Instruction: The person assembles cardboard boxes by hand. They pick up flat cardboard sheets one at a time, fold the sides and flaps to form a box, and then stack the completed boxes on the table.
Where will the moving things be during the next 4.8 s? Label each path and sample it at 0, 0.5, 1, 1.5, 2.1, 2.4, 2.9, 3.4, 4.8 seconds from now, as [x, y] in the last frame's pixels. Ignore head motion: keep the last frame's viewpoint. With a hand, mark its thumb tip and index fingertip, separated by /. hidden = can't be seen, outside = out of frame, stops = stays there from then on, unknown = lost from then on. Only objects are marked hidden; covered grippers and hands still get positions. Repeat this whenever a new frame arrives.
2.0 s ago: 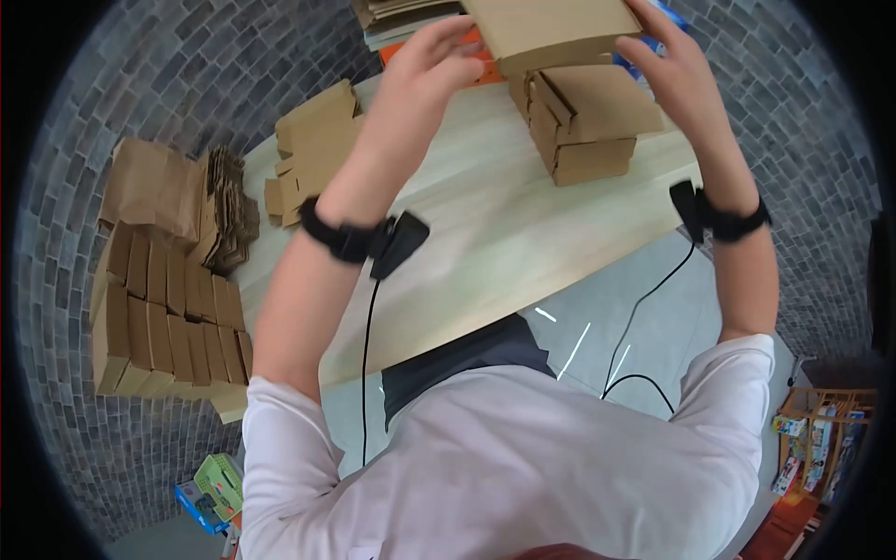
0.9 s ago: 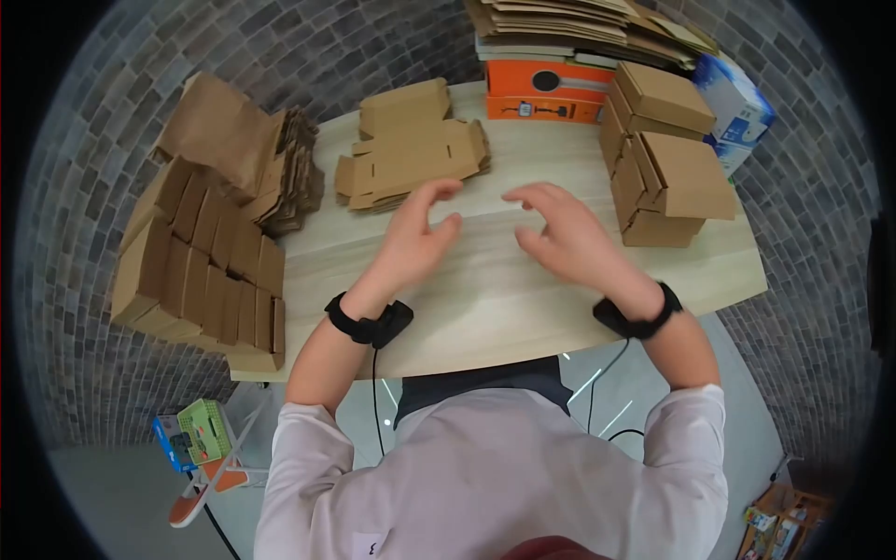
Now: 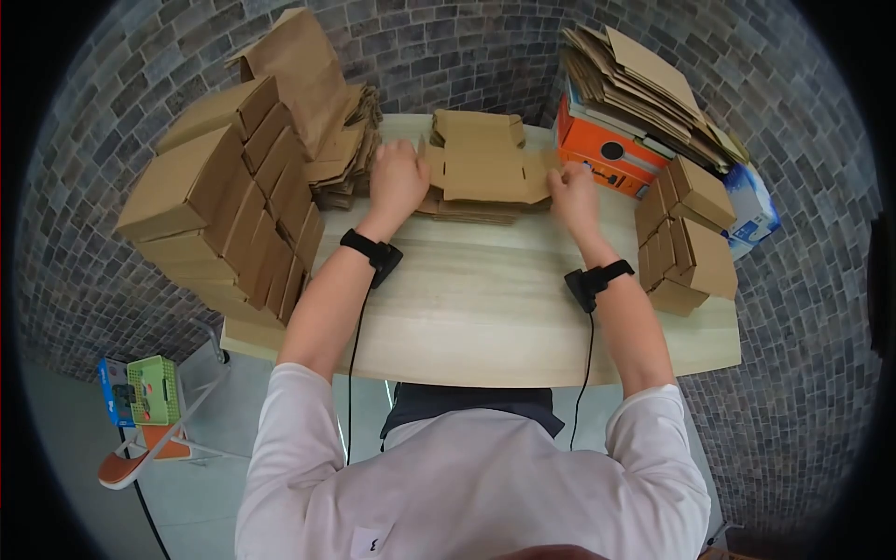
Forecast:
brown foldable cardboard box: [484, 168] [494, 234] [489, 342] [491, 350] [493, 348] [489, 345] [487, 344] [492, 346] [495, 343]
left hand: [418, 161]/[411, 157] [405, 252]/[399, 244] [425, 344]/[411, 318] [428, 362]/[425, 331] [425, 363]/[425, 313] [422, 357]/[424, 311] [419, 357]/[422, 313] [426, 365]/[431, 319] [430, 370]/[427, 312]
right hand: [552, 175]/[560, 180] [564, 253]/[559, 248] [552, 350]/[555, 328] [542, 347]/[550, 323] [544, 348]/[544, 327] [564, 350]/[560, 316] [548, 388]/[558, 320] [537, 368]/[560, 319] [555, 360]/[560, 313]

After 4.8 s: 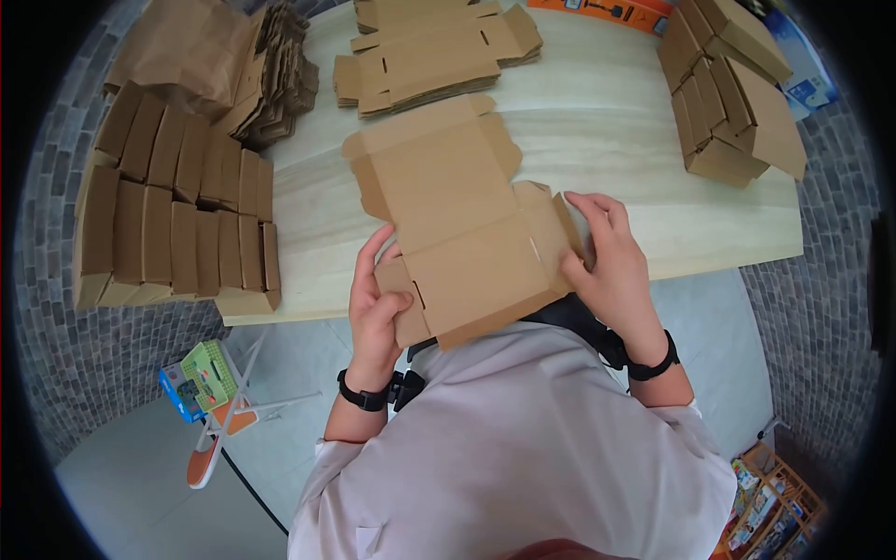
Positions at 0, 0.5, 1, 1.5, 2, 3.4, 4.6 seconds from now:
left hand: [408, 301]/[392, 226] [412, 300]/[402, 229] [417, 300]/[406, 230] [417, 294]/[409, 228] [420, 285]/[409, 220] [416, 293]/[411, 228] [425, 293]/[414, 235]
right hand: [574, 259]/[571, 193] [577, 233]/[581, 191] [546, 181]/[555, 174] [536, 177]/[548, 177] [553, 185]/[555, 153] [552, 290]/[576, 198] [537, 282]/[541, 217]

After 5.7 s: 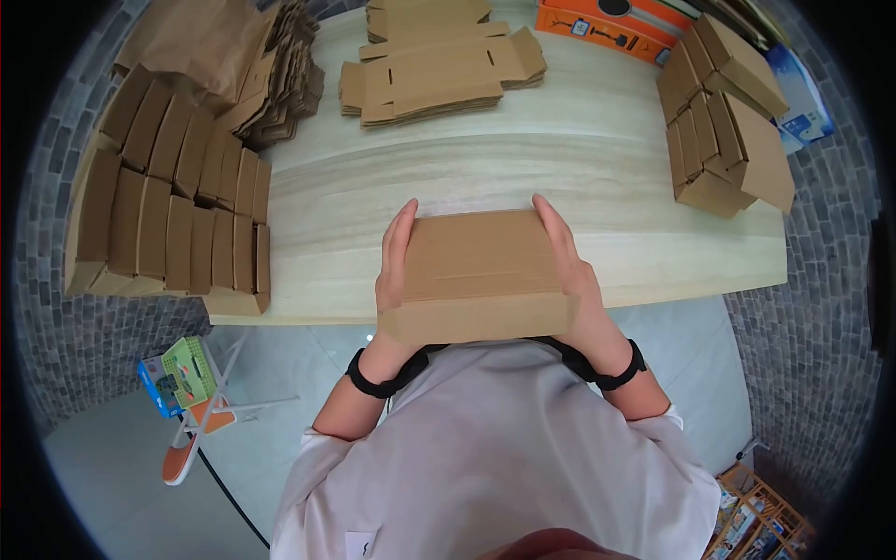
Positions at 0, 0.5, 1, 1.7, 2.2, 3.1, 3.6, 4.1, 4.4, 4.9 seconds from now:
brown foldable cardboard box: [477, 270] [476, 267] [477, 253] [487, 277] [488, 285] [484, 256] [478, 260] [478, 254] stops
left hand: [456, 263]/[422, 206] [432, 271]/[399, 213] [422, 277]/[420, 214] [449, 317]/[447, 242] [432, 326]/[441, 299] [433, 283]/[394, 220] [429, 292]/[383, 212] [424, 285]/[394, 206] [422, 268]/[406, 220] [435, 302]/[423, 238]
right hand: [520, 276]/[538, 204] [540, 262]/[545, 196] [542, 260]/[536, 200] [555, 295]/[530, 224] [552, 312]/[539, 274] [551, 270]/[556, 222] [554, 260]/[556, 205] [542, 258]/[562, 198] [532, 258]/[552, 196] [531, 254]/[545, 209]

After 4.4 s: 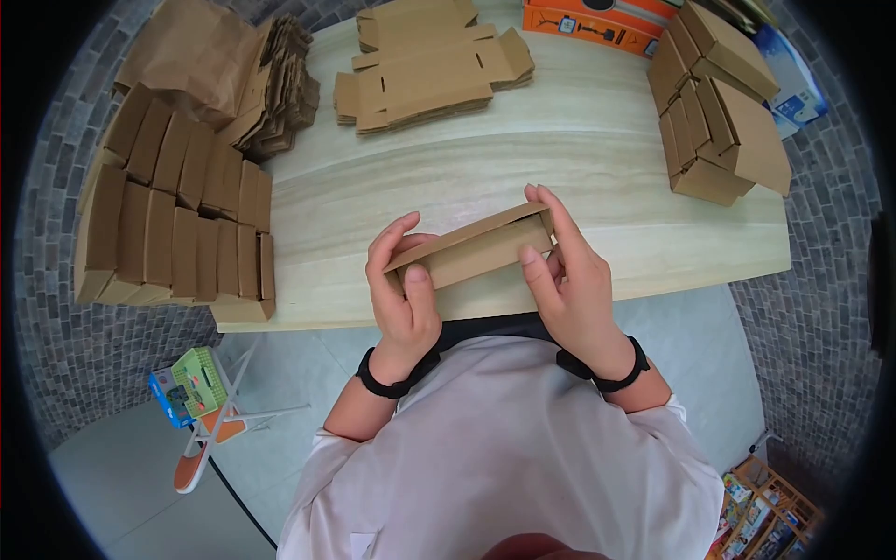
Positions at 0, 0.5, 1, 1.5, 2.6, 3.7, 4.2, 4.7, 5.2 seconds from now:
brown foldable cardboard box: [472, 248] [477, 252] [469, 249] [468, 230] [784, 115] [758, 114] stops
brown foldable cardboard box: [430, 71] [430, 71] [430, 71] [430, 71] [430, 71] [429, 68] [430, 69] [417, 47] [477, 246]
left hand: [417, 268]/[400, 222] [430, 300]/[418, 239] [434, 293]/[431, 265] [411, 298]/[411, 265] [767, 137]/[757, 87] [356, 110]/[336, 87] [354, 108]/[335, 92] [324, 85]/[315, 84] [362, 295]/[350, 254]
right hand: [525, 254]/[542, 191] [524, 250]/[536, 205] [518, 264]/[514, 228] [539, 261]/[531, 227] [813, 155]/[817, 140] [529, 79]/[531, 52] [508, 69]/[519, 53] [521, 32]/[527, 35] [586, 259]/[575, 259]

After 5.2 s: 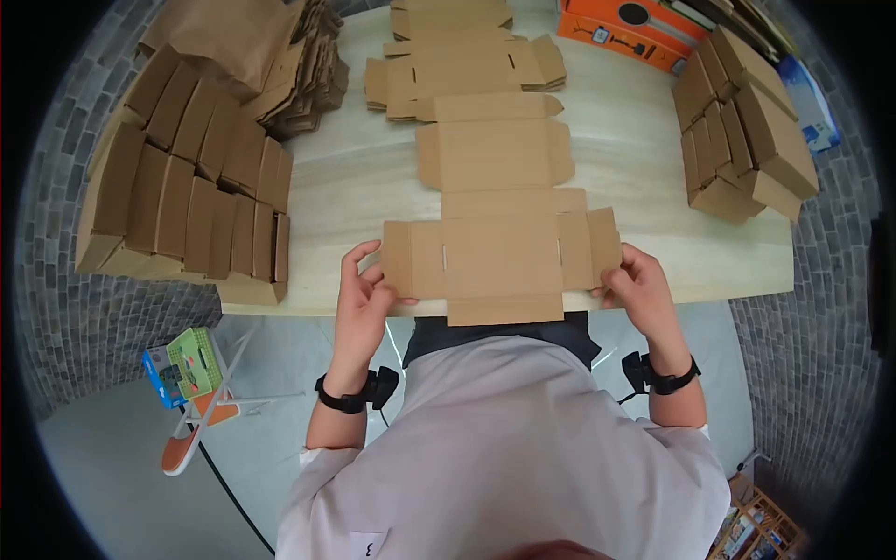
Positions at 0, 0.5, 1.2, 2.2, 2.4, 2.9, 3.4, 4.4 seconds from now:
brown foldable cardboard box: [501, 244] [505, 245] [501, 267] [500, 274] [503, 276] [507, 276] [508, 275] [514, 284]
left hand: [384, 284]/[373, 241] [406, 254]/[403, 238] [426, 285]/[432, 221] [428, 281]/[430, 223] [433, 282]/[438, 228] [443, 280]/[443, 225] [475, 276]/[450, 205] [436, 305]/[473, 269]
right hand: [608, 265]/[597, 264] [596, 242]/[597, 227] [599, 247]/[587, 222] [595, 279]/[582, 216] [574, 280]/[563, 226] [577, 272]/[592, 212] [570, 268]/[568, 207] [567, 311]/[548, 254]

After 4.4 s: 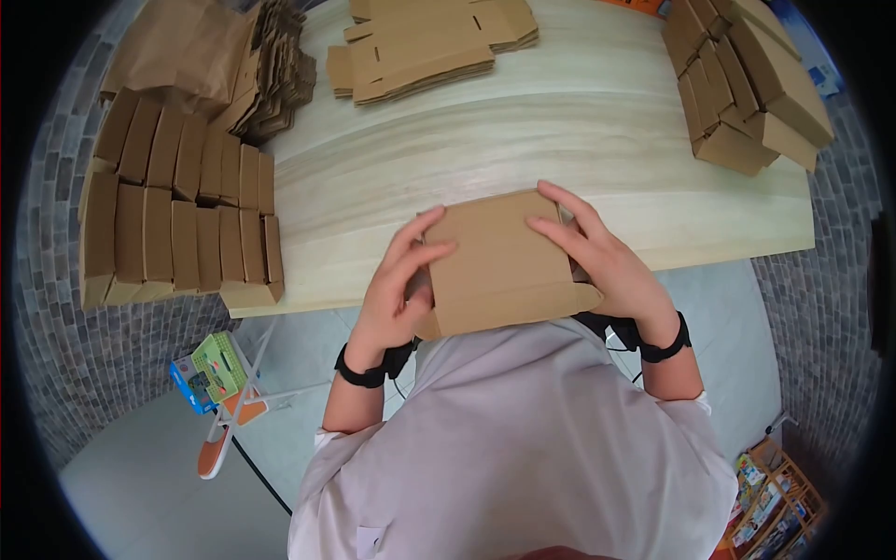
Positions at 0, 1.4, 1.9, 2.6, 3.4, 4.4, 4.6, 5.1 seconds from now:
brown foldable cardboard box: [501, 259] [485, 252] [485, 254] [484, 255] [493, 217] [587, 184] [575, 190] [581, 227]
left hand: [423, 289]/[454, 248] [422, 262]/[396, 201] [412, 301]/[414, 218] [397, 286]/[435, 248] [436, 272]/[418, 223] [529, 238]/[521, 172] [517, 245]/[511, 186] [529, 259]/[503, 203]
right hand: [563, 283]/[533, 224] [553, 263]/[562, 191] [572, 255]/[546, 211] [558, 266]/[543, 227] [558, 261]/[558, 214] [628, 240]/[646, 193] [612, 251]/[629, 199] [616, 261]/[644, 205]

